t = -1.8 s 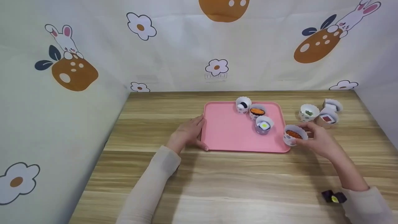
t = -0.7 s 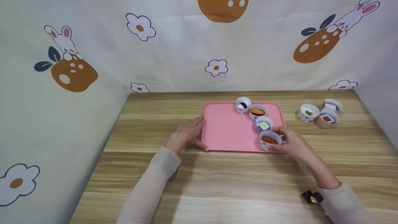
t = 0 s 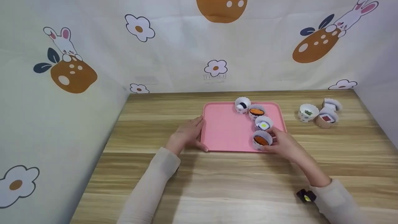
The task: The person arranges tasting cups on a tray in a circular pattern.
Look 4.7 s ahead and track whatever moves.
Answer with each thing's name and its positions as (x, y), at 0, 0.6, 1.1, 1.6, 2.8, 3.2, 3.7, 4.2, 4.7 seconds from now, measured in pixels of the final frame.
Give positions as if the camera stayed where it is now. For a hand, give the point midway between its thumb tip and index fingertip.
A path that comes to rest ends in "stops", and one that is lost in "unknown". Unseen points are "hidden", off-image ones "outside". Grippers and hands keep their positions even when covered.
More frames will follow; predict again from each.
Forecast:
right hand: (260, 142) (258, 143) (261, 141) (267, 139) (292, 129) (302, 124) (317, 117) (329, 114) (334, 115)

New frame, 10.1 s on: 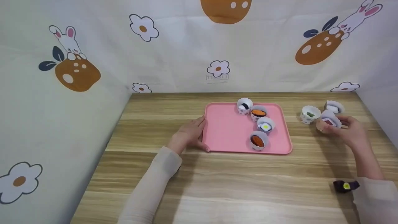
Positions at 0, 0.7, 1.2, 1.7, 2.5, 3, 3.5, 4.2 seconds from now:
brown paper cup with red-centered sushi roll: (328, 122) (324, 123) (321, 123) (317, 124) (314, 125) (312, 125) (307, 125) (300, 125)
right hand: (329, 122) (323, 123) (320, 123) (316, 124) (314, 125) (311, 125) (307, 124) (299, 125)

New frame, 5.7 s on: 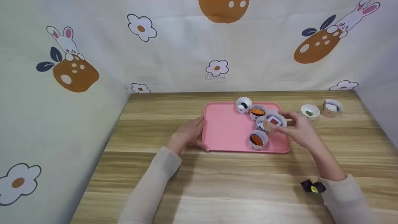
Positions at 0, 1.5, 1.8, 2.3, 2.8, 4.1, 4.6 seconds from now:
brown paper cup with red-centered sushi roll: (274, 122) (243, 124) (240, 126) (238, 133) (239, 137) stops
right hand: (273, 121) (241, 124) (237, 127) (235, 135) (235, 139) (236, 137) (240, 135)

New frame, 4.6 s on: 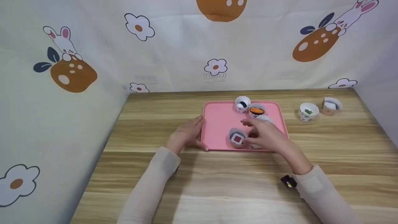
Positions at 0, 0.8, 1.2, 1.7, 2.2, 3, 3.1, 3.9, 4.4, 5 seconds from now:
right hand: (239, 134) (252, 127) (261, 123) (272, 115) (287, 107) (306, 100) (308, 100) (311, 103) (312, 104) (310, 107)

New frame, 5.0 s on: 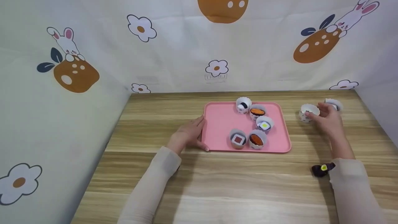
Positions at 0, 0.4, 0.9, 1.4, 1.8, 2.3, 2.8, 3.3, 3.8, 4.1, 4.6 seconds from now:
white paper cup with green-centered sushi roll: (309, 113) (309, 113) (309, 113) (309, 113) (308, 113) (308, 112) (305, 110) (297, 108) (287, 107) (281, 108) (273, 107)
right hand: (311, 108) (309, 111) (308, 112) (309, 113) (308, 112) (308, 112) (304, 110) (296, 107) (286, 107) (281, 108) (272, 107)

